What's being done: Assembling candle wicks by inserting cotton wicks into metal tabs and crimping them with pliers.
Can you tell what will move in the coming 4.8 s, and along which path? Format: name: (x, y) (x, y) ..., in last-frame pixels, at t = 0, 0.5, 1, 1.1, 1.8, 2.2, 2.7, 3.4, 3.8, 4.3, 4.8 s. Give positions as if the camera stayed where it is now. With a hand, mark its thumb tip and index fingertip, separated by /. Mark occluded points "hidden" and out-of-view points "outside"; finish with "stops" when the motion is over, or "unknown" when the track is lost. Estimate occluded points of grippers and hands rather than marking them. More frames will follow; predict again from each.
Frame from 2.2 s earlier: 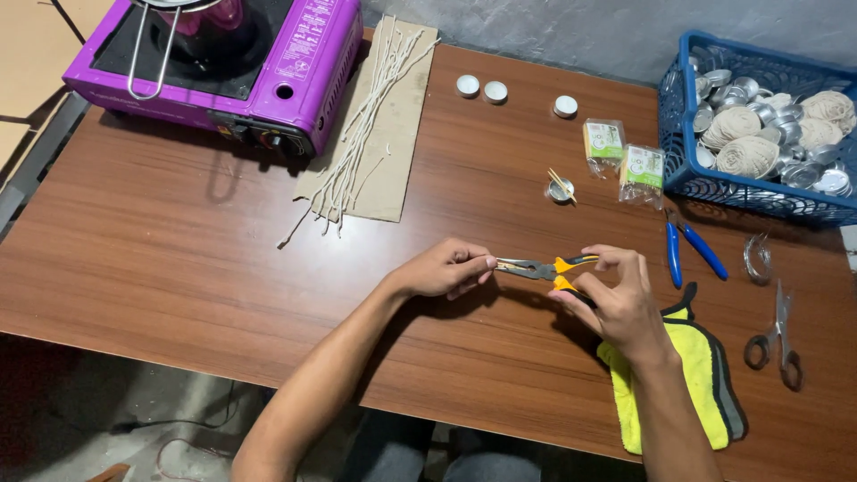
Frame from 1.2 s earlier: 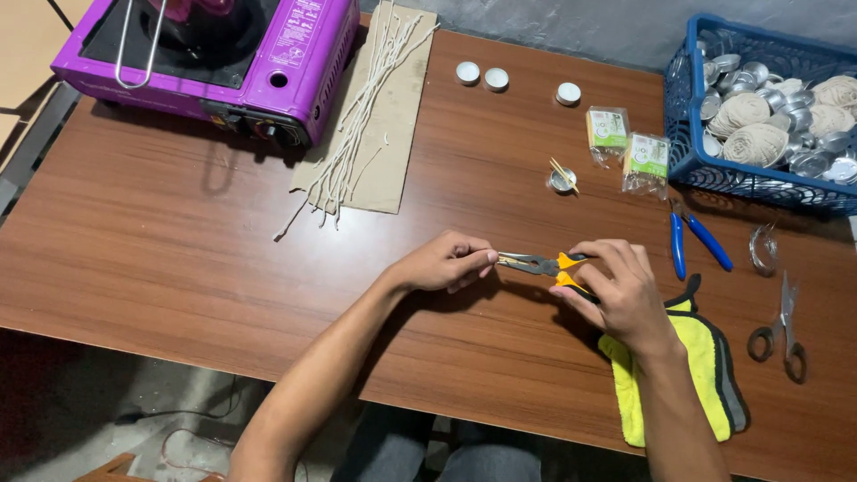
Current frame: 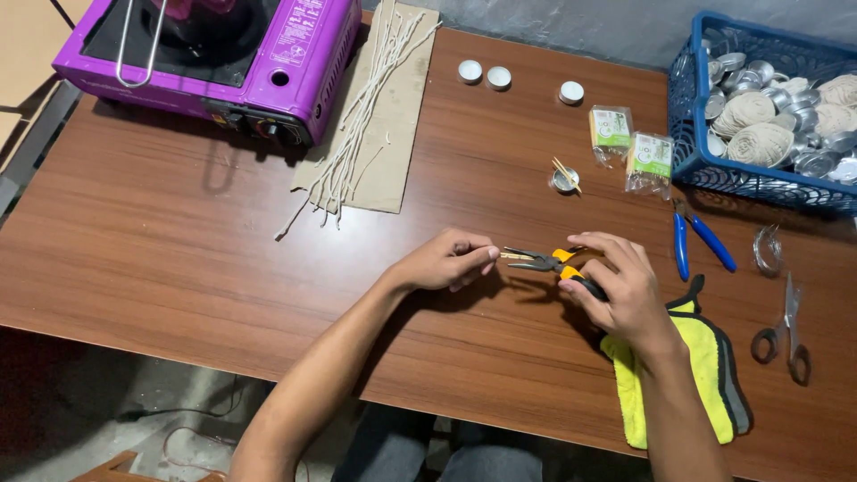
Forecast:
yellow-handled needle-nose pliers: (560, 265) (575, 249) (549, 269) (547, 270) (545, 271) (547, 272) (548, 273) (550, 266) (637, 231) (637, 238) (642, 238)
wired toothpick wick holder: (514, 256) (510, 225) (508, 224) (510, 224) (512, 227) (511, 227) (510, 229) (504, 218) (504, 224) (524, 252) (529, 278)
left hand: (495, 251)/(485, 275) (492, 228)/(496, 254) (492, 229)/(498, 254) (493, 230)/(498, 255) (495, 232)/(498, 255) (496, 233)/(499, 256) (499, 234)/(500, 257) (484, 222)/(487, 250) (486, 226)/(489, 251) (505, 252)/(502, 277) (515, 277)/(507, 303)
right hand: (561, 279)/(587, 287) (596, 259)/(556, 243) (562, 275)/(537, 272) (559, 276)/(534, 285) (557, 274)/(552, 301) (559, 272)/(542, 292) (558, 276)/(549, 298) (563, 274)/(555, 297) (632, 241)/(639, 266) (623, 249)/(645, 249) (524, 297)/(528, 279)

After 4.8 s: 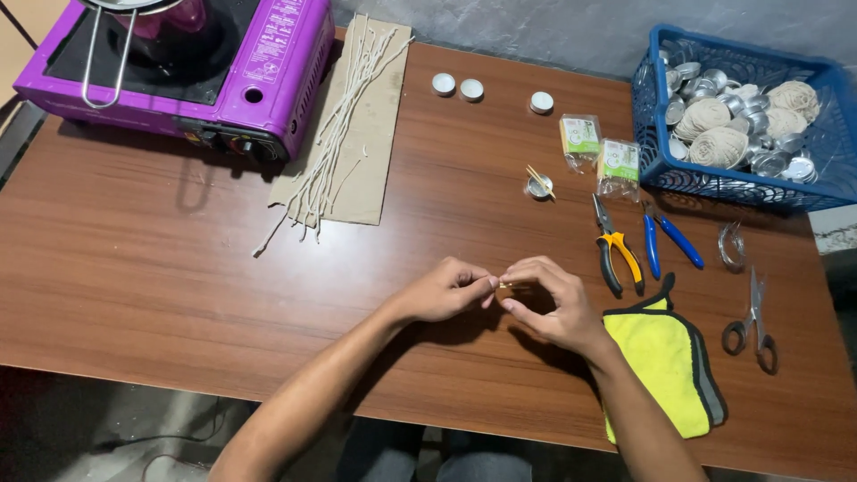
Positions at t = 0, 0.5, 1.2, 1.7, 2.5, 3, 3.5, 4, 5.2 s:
wired toothpick wick holder: (506, 284) (506, 290) (508, 283) (508, 273) (498, 258) (499, 258) (493, 249) (477, 231) (534, 224)
empty metal tealight cup: hidden hidden hidden hidden hidden hidden (763, 146) (542, 223) (532, 233)
left hand: (493, 283)/(487, 309) (496, 288)/(490, 314) (495, 279)/(489, 305) (494, 268)/(488, 289) (475, 256)/(470, 276) (478, 256)/(476, 275) (473, 248)/(465, 271) (456, 231)/(458, 253) (476, 247)/(472, 264)
right hand: (502, 303)/(505, 284) (506, 298)/(508, 292) (517, 290)/(513, 284) (522, 276)/(517, 273) (741, 145)/(744, 172) (716, 141)/(739, 179) (753, 157)/(762, 142) (546, 241)/(536, 233) (554, 237)/(553, 231)

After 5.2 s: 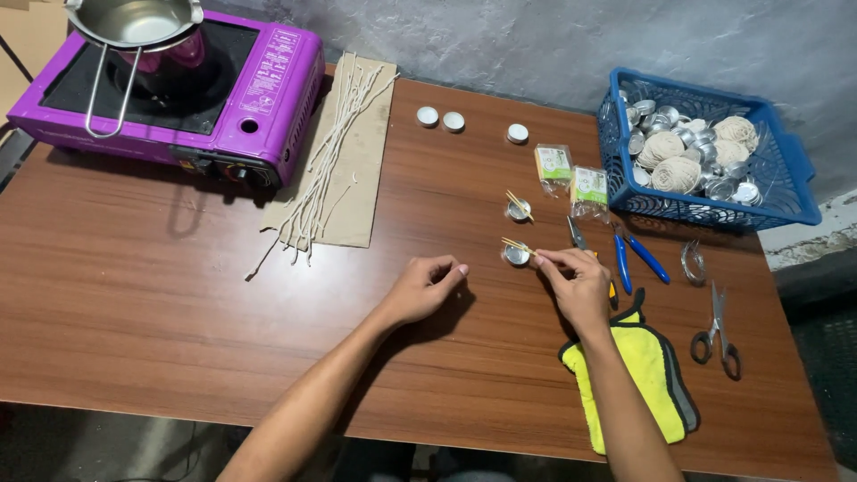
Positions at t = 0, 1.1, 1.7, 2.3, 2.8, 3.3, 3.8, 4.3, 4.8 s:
wired toothpick wick holder: (518, 246) (517, 250) (503, 212) (494, 209) (499, 204) stops
empty metal tealight cup: (517, 254) (516, 254) (503, 216) (493, 214) (497, 207) stops
left hand: (466, 269)/(462, 285) (455, 256)/(455, 270) (425, 231)/(431, 251) (429, 233)/(435, 252) stops
right hand: (537, 258)/(536, 253) (514, 266)/(530, 246) (497, 222)/(520, 218) (487, 220)/(513, 219) (479, 250)/(488, 235) (480, 250)/(493, 228) (481, 246)/(495, 226) (483, 246)/(500, 228) (519, 246)/(529, 239)

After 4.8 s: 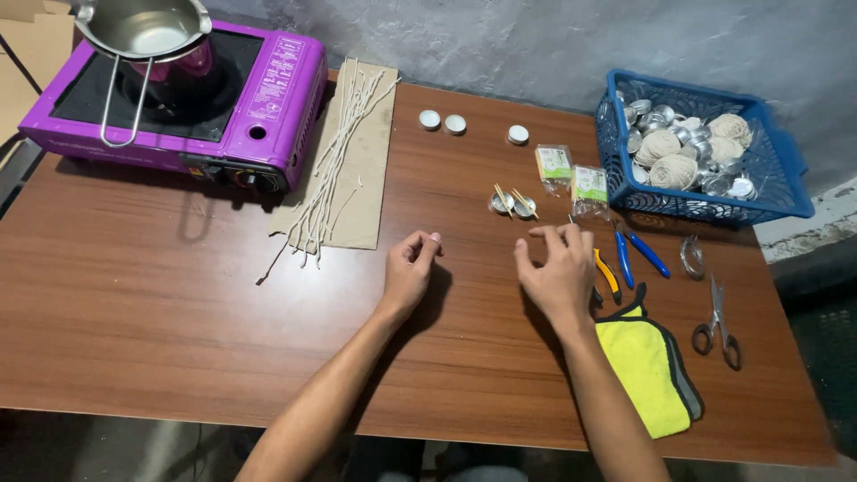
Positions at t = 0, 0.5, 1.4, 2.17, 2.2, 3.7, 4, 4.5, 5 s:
black-handled scissors: (716, 321) (716, 321) (729, 334) (625, 291) (605, 286) (478, 286) stops
short length of cotton wick: (343, 205) (343, 205) (343, 205) (428, 226) (434, 233) (462, 258) stops
left hand: (436, 236)/(441, 254) (414, 228)/(421, 243) (339, 214)/(330, 216) (418, 232)/(414, 232) (424, 235)/(421, 237) (459, 262)/(457, 261) stops
right hand: (523, 245)/(532, 238) (621, 278)/(622, 278) (711, 344)/(741, 359) (622, 331)/(615, 301) (600, 329)/(596, 294) (471, 305)/(478, 307) stops

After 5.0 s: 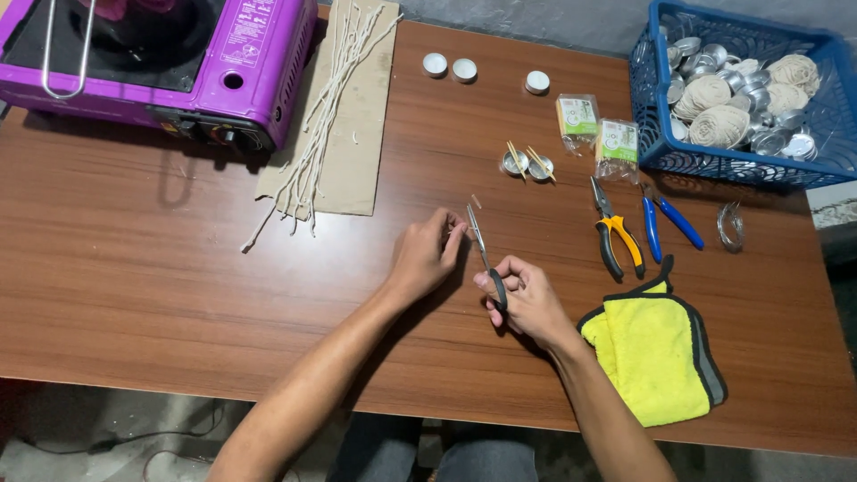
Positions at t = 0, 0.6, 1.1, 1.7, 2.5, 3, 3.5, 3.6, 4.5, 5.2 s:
black-handled scissors: (486, 260) (550, 250) (746, 278) (737, 293) stops
short length of cotton wick: (462, 225) (379, 172) hidden hidden hidden hidden hidden hidden hidden hidden
tiny wick piece: (475, 201) (475, 201) (475, 201) (475, 201) (475, 201) (494, 222) (502, 221) stops
left hand: (465, 228)/(459, 230) (376, 170)/(376, 172) (324, 164)/(320, 174) (335, 169)/(332, 172) (357, 173)/(353, 176) stops
right hand: (475, 278)/(486, 284) (530, 271)/(554, 255) (728, 293)/(759, 306) (723, 310)/(751, 313) (505, 206)/(512, 196) (505, 224)/(506, 222) (589, 156)/(585, 147) (589, 153)/(583, 143) (590, 148)/(584, 144) (586, 145)/(591, 146)

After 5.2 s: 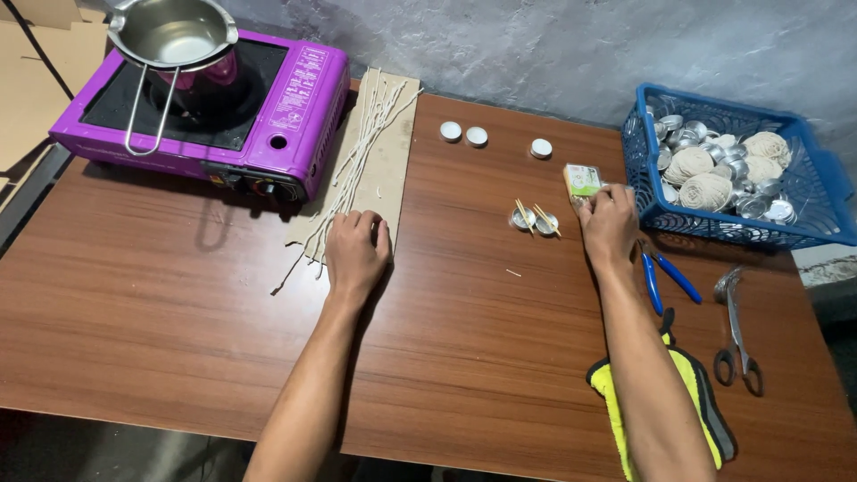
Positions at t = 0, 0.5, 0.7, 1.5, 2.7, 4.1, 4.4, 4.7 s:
pair of plain toothpicks: hidden hidden hidden (602, 230) (505, 285) (500, 275) (503, 275) (505, 280)
left hand: (381, 223)/(376, 225) (381, 224)/(376, 225) (381, 224)/(377, 225) (377, 219)/(374, 218) (484, 290)/(488, 283) stops
right hand: (588, 205)/(593, 207) (589, 207)/(592, 206) (591, 205)/(593, 206) (615, 244)/(622, 242) (524, 291)/(519, 280) (526, 277)/(528, 276) (535, 272)/(532, 273) (521, 279)/(519, 280)

